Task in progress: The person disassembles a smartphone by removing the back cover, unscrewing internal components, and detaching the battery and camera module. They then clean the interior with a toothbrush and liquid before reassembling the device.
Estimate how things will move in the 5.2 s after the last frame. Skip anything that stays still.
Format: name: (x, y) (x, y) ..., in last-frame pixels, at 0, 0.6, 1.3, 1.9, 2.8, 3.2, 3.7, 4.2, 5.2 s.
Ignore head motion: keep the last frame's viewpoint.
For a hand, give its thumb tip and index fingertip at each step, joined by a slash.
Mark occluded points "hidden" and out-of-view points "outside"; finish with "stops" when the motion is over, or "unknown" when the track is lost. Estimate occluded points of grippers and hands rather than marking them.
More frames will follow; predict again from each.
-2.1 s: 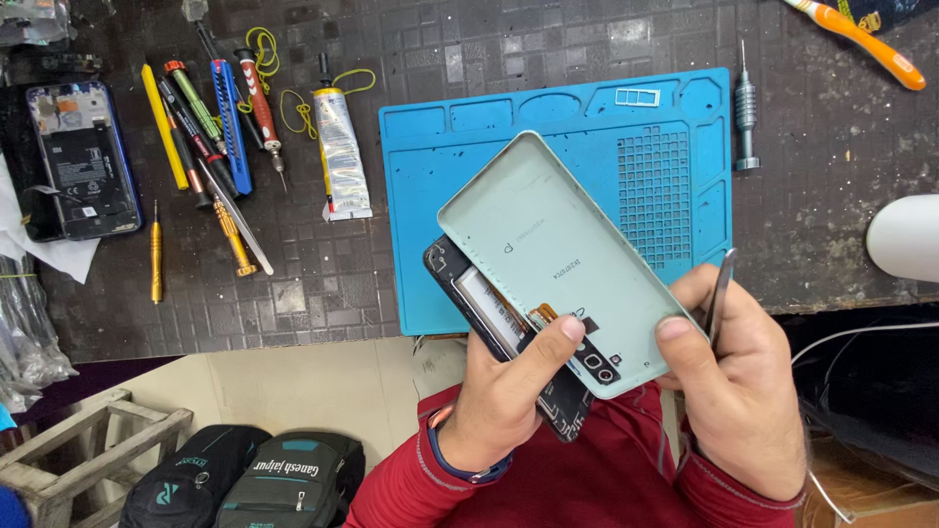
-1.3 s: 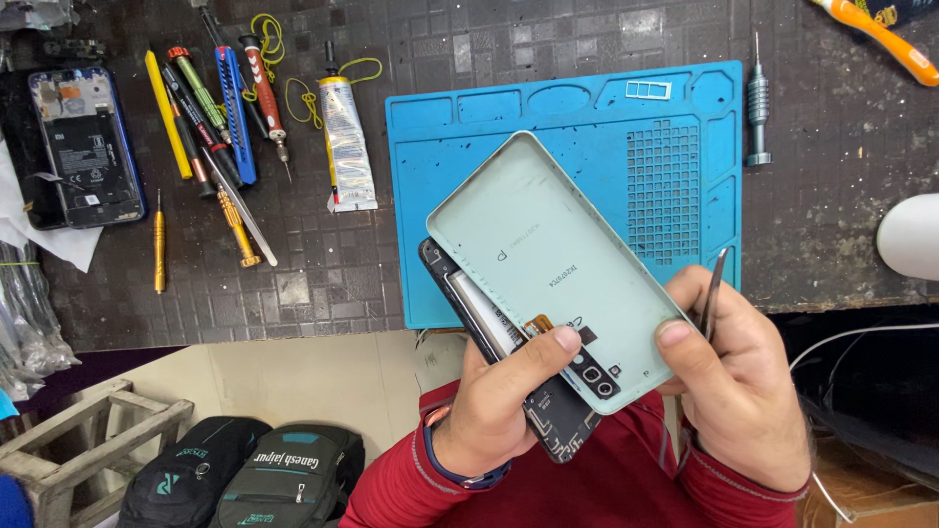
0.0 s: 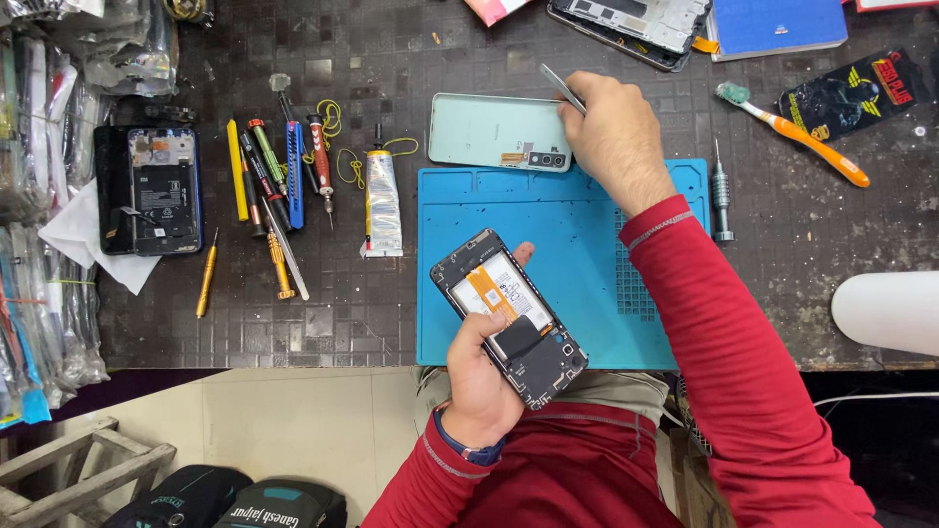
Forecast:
black smartphone body with white battery: (509, 318) (521, 307) (536, 293) (591, 305) (588, 297) (566, 300) (556, 293) (567, 291) (564, 297)
metal tweezers: (568, 92) (586, 79) (774, 193) (789, 198) stops
left hand: (498, 316)/(504, 244) (507, 299)/(510, 246) (506, 294)/(516, 247) (578, 358)/(617, 336) (555, 329)/(582, 276) (558, 331)/(587, 281) (541, 281)/(561, 259) (548, 290)/(569, 269) (547, 295)/(569, 272)
right hand: (562, 106)/(566, 102) (589, 96)/(604, 81) (767, 208)/(798, 187) (630, 313)/(596, 279) (580, 345)/(610, 278) (543, 354)/(596, 279) (587, 320)/(578, 287) (581, 321)/(582, 287) (576, 331)/(580, 291)

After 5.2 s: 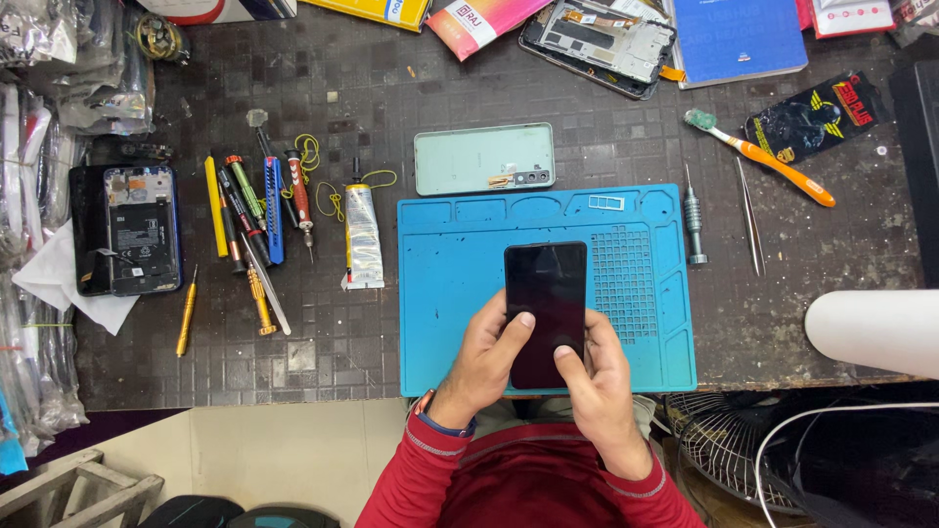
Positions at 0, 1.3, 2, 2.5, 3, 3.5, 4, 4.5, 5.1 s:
black smartphone body with white battery: (546, 315) (522, 319) (485, 329) (501, 331) (517, 329) (558, 344) (529, 331) stops
gray metal precision screwdriver: (693, 217) (693, 217) (693, 217) (693, 217) (693, 217) (693, 217) (693, 217) (696, 215) (691, 285)
left hand: (529, 315)/(550, 291) (538, 330)/(518, 272) (472, 310)/(516, 279) (487, 312)/(531, 269) (502, 301)/(562, 299) (543, 348)/(554, 335) (506, 338)/(513, 297) (526, 368)/(518, 290) (523, 366)/(513, 294)
right hand: (560, 349)/(561, 309) (530, 394)/(546, 317) (501, 418)/(495, 342) (523, 328)/(533, 296) (552, 308)/(563, 275) (613, 313)/(613, 297) (625, 301)/(634, 278) (693, 241)/(718, 214) (682, 280)/(695, 272)

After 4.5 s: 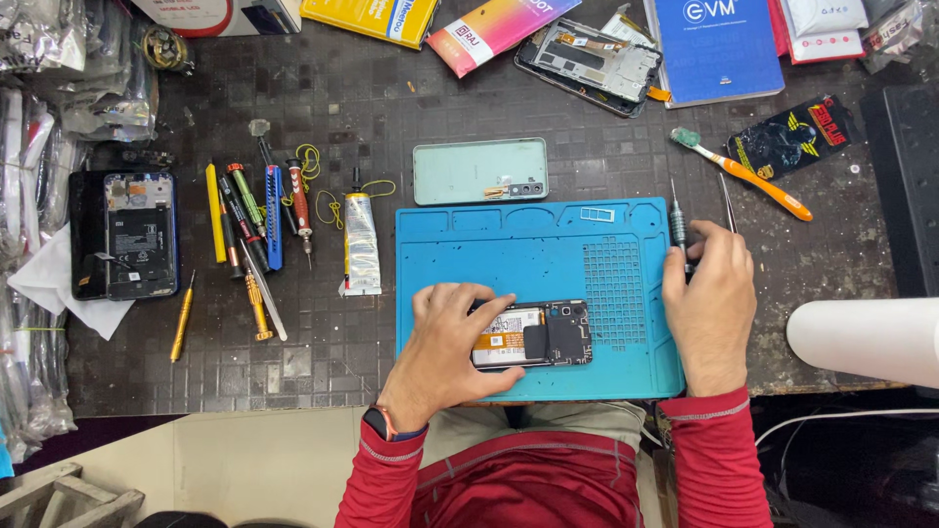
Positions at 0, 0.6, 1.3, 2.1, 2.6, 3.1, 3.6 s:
gray metal precision screwdriver: (678, 229) (675, 292) (635, 320) (604, 329) (616, 332) (609, 328) (607, 326)
right hand: (676, 253)/(698, 229) (666, 289)/(678, 282) (611, 323)/(679, 288) (591, 332)/(623, 309) (605, 325)/(625, 317) (620, 340)/(612, 307) (619, 335)/(616, 305)

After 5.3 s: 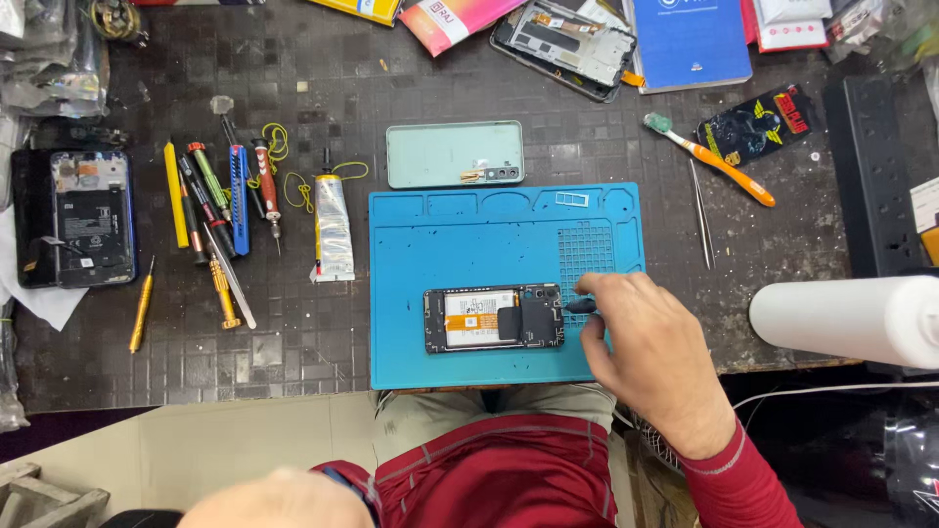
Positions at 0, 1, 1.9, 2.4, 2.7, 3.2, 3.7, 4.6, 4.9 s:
gray metal precision screwdriver: (582, 307) (608, 300) (641, 281) (585, 273) (585, 275) (547, 277) (548, 281) (554, 275) (561, 272)
left hand: outside (503, 287)/(504, 276) (538, 273)/(536, 263) (488, 179)/(493, 162) (482, 180)/(486, 160) (492, 214)/(482, 173) (502, 270)/(500, 247) (506, 278)/(503, 264) (508, 281)/(506, 267)
right hand: (589, 316)/(590, 291) (598, 306)/(613, 274) (607, 287)/(673, 254) (558, 285)/(605, 250) (554, 285)/(597, 252) (561, 291)/(555, 271) (557, 293)/(559, 267) (567, 288)/(560, 255) (555, 286)/(567, 255)

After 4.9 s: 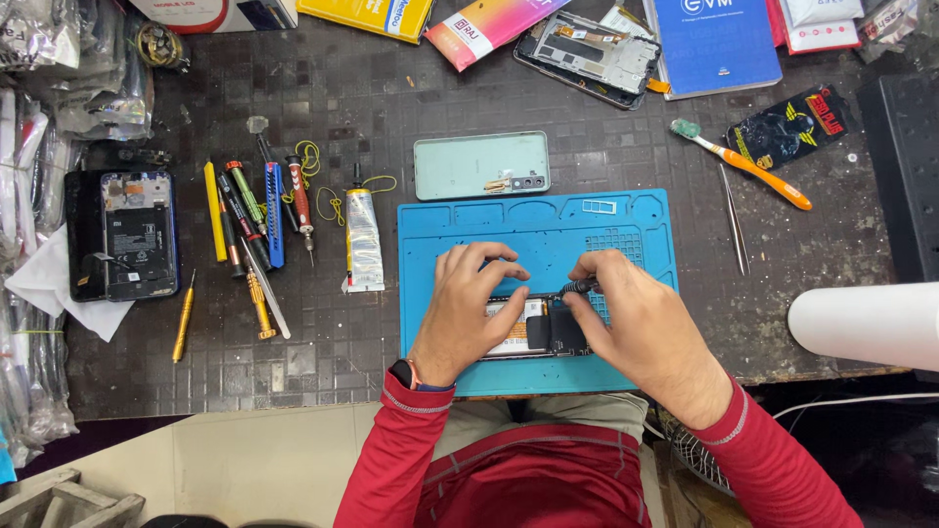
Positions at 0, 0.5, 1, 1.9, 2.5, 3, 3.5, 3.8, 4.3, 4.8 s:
gray metal precision screwdriver: (577, 286) (580, 288) (601, 340) (590, 344) (581, 347) stops
left hand: (524, 296)/(521, 282) (530, 308)/(528, 295) (525, 298)/(515, 290) (496, 253)/(487, 245) (465, 193)/(458, 178) (467, 200)/(461, 197) (470, 223)/(466, 218) (475, 239)/(467, 206) (482, 271)/(480, 253) (481, 277)/(478, 266)
right hand: (571, 300)/(582, 269) (579, 299)/(593, 261) (577, 353)/(617, 310) (564, 362)/(585, 351) (568, 360)/(588, 341) (566, 361)/(581, 351) (565, 362)/(580, 341) (591, 362)/(585, 337) (581, 365)/(576, 336) (567, 359)/(578, 331)

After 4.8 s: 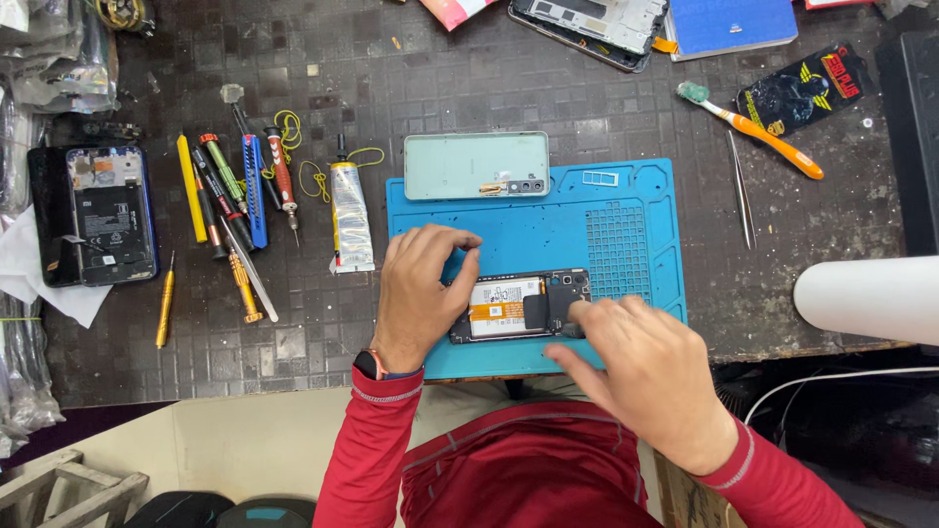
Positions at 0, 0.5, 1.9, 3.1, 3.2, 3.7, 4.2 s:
gray metal precision screwdriver: (572, 329) hidden (603, 321) (658, 321) (657, 329) (648, 327) (655, 314)
left hand: (473, 256)/(470, 245) (472, 256)/(471, 247) (485, 279)/(481, 269) (496, 285)/(491, 276) (489, 280)/(485, 272) (481, 257)/(475, 250) (484, 174)/(481, 170)
right hand: (564, 343)/(576, 314) (575, 335)/(580, 314) (592, 335)/(621, 295) (627, 327)/(694, 296) (628, 331)/(692, 303) (625, 330)/(685, 301) (631, 314)/(690, 283)

